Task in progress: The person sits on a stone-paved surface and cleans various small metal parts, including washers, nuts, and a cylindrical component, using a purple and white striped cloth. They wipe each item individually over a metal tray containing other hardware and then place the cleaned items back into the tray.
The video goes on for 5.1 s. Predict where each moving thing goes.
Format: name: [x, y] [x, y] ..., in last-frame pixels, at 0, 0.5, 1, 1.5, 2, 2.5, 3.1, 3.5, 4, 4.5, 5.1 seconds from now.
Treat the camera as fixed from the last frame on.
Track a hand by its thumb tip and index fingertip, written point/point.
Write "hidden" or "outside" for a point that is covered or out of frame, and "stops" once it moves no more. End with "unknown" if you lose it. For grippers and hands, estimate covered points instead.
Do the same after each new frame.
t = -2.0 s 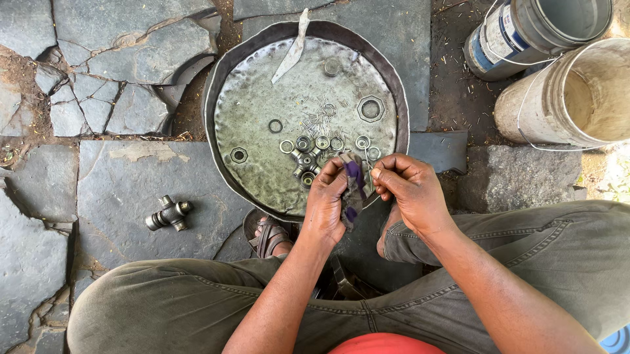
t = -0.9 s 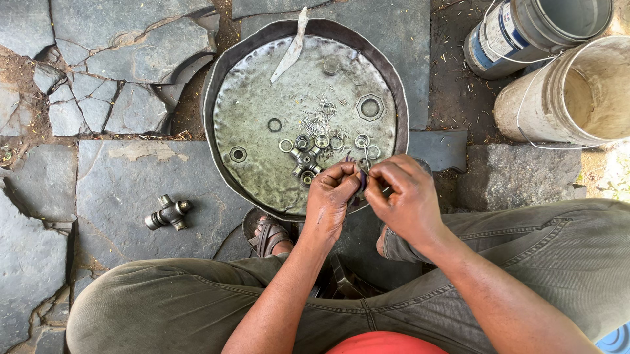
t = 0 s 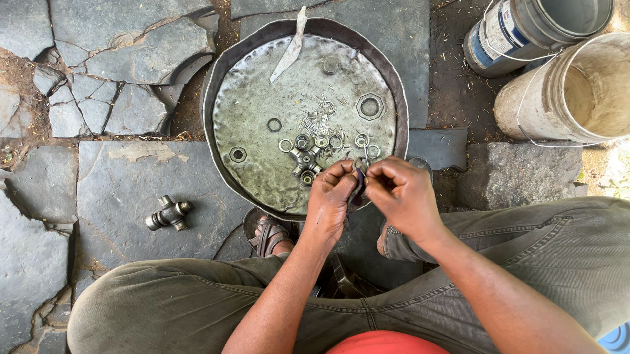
purple and white striped cloth: [357, 185] [361, 183] [357, 185] [352, 189] [355, 190] [355, 186] [355, 187] [339, 174] [343, 172] [342, 165] [340, 166]
small thin metal pin: hidden hidden [365, 174] [365, 173] [365, 171] [364, 165] [380, 154] [390, 147] hidden hidden hidden
left hand: [357, 174]/[363, 169] [359, 175]/[364, 171] [357, 172]/[364, 170] [346, 168]/[354, 160] [356, 169]/[360, 166] [355, 167]/[360, 166] [355, 167]/[363, 170] [309, 151]/[331, 152] [330, 156]/[337, 155] [333, 159]/[336, 151] [326, 168]/[338, 165]
right hand: [369, 184]/[370, 179] [371, 185]/[373, 180] [370, 184]/[370, 183] [372, 175]/[366, 180] [372, 176]/[368, 181] [370, 173]/[372, 164] [367, 175]/[369, 169] [393, 152]/[395, 144] [360, 183]/[367, 177] [347, 216]/[340, 201] [357, 183]/[360, 170]

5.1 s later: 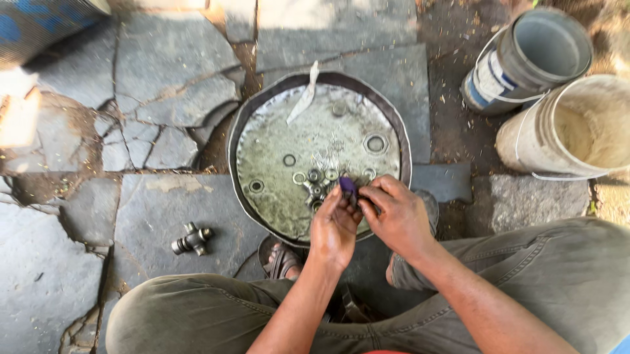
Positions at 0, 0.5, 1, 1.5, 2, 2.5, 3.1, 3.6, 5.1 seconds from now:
purple and white striped cloth: [348, 189] [344, 208] [364, 191] [344, 155] [374, 141] [358, 148] [359, 185] [363, 154] hidden
small thin metal pin: hidden hidden hidden hidden hidden hidden [378, 158] hidden [360, 161]
left hand: [335, 190]/[346, 188] [335, 191]/[335, 182] [371, 136]/[376, 130] [397, 117]/[398, 111] [382, 116]/[382, 106] [363, 152]/[357, 143] [368, 167]/[365, 154] [367, 163]/[362, 153] [364, 165]/[367, 162]
right hand: [361, 202]/[363, 191] [357, 202]/[357, 190] [329, 159]/[327, 146] outside [324, 111]/[322, 102] [371, 161]/[369, 152] [387, 159]/[382, 151] [367, 171]/[364, 164] [366, 176]/[358, 168]

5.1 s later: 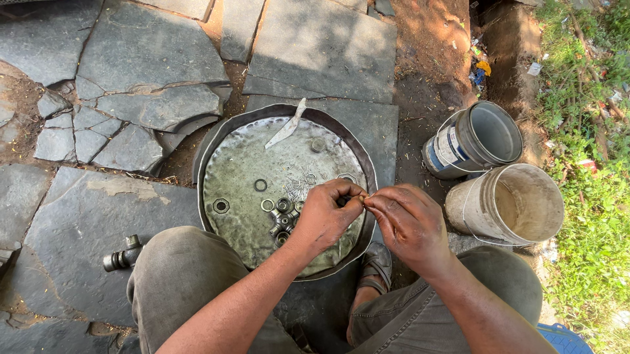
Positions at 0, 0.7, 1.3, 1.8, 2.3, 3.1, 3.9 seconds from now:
small thin metal pin: [362, 197] [368, 195] [364, 197] [366, 194] [364, 194] [372, 193] [375, 190]
right hand: [372, 210]/[370, 201] [376, 201]/[380, 191] [371, 203]/[373, 194] [373, 202]/[374, 194] [372, 202]/[373, 194] [376, 198]/[380, 188] [381, 195]/[383, 188]

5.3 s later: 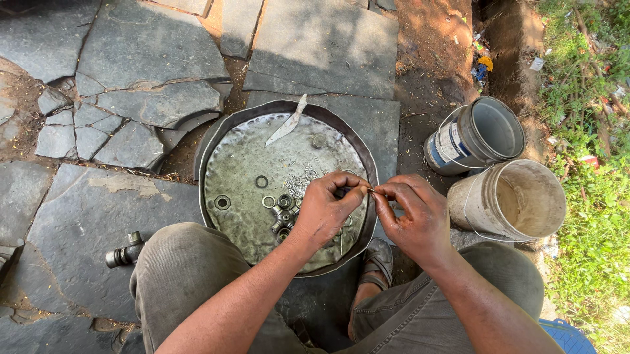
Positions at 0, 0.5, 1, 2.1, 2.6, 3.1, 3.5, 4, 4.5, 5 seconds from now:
purple and white striped cloth: hidden [335, 236] [335, 234] hidden hidden [328, 240] [327, 239] [332, 229] [337, 219] [354, 198]
left hand: [361, 191]/[365, 190] [362, 188]/[368, 189] [366, 190]/[369, 191] [363, 203]/[363, 200] [366, 200]/[367, 199] [363, 191]/[366, 194] [364, 194]/[366, 196] [363, 194]/[363, 196] [356, 184]/[362, 180] [344, 178]/[355, 170]
right hand: [376, 195]/[381, 189] [380, 195]/[381, 185] [377, 197]/[381, 188] [377, 205]/[380, 204] [378, 199]/[385, 196] [376, 196]/[380, 189] [372, 199]/[373, 190] [373, 199]/[374, 191] [377, 194]/[378, 186] [377, 192]/[378, 182]

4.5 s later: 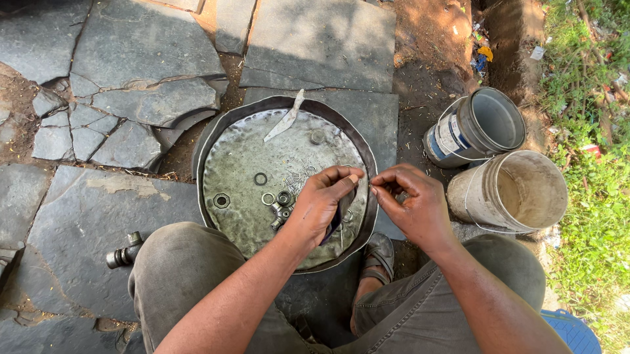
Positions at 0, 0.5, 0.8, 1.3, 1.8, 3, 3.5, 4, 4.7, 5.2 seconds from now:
purple and white striped cloth: [337, 216] [353, 194] [354, 189] [354, 190] [349, 187] [351, 181] [345, 193] [332, 217] [300, 217] [310, 255]
small thin metal pin: [371, 186] [365, 180] hidden hidden hidden [357, 189] [367, 192] hidden hidden hidden
left hand: [355, 180]/[361, 176] [343, 174]/[354, 166] [351, 180]/[358, 169] [353, 184]/[355, 173] [346, 189]/[349, 173] [349, 191]/[350, 169] [337, 184]/[343, 168] [340, 187]/[352, 174] [367, 198]/[377, 205] [333, 195]/[350, 201]
right hand: [376, 190]/[376, 182] [376, 188]/[376, 178] [358, 196]/[367, 181] [364, 199]/[365, 186] [354, 201]/[361, 194] [361, 192]/[356, 185] [374, 185]/[363, 181] [351, 208]/[351, 204] [349, 132]/[349, 139] [350, 210]/[346, 203]

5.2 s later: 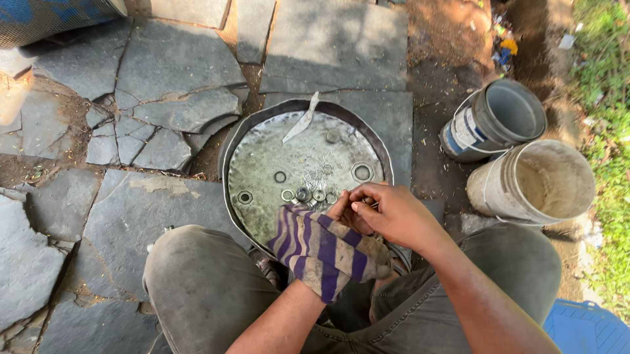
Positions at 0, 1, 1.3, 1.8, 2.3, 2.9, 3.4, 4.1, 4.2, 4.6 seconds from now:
purple and white striped cloth: [323, 251] [331, 264] [329, 260] [331, 258] [324, 253] stops
small thin metal pin: hidden [369, 214] [366, 216] [367, 208] [369, 200] [375, 199] stops
left hand: [344, 191]/[360, 196] [331, 195]/[376, 189] [331, 192]/[376, 188] [338, 192]/[375, 190] [365, 206]/[369, 203] [365, 205]/[368, 208] [368, 209]/[370, 213] [363, 208]/[368, 213] stops
right hand: [359, 206]/[356, 198] [387, 214]/[381, 203] [376, 222]/[372, 211] [366, 216]/[368, 209] [378, 199]/[372, 196] [379, 200]/[379, 192] stops

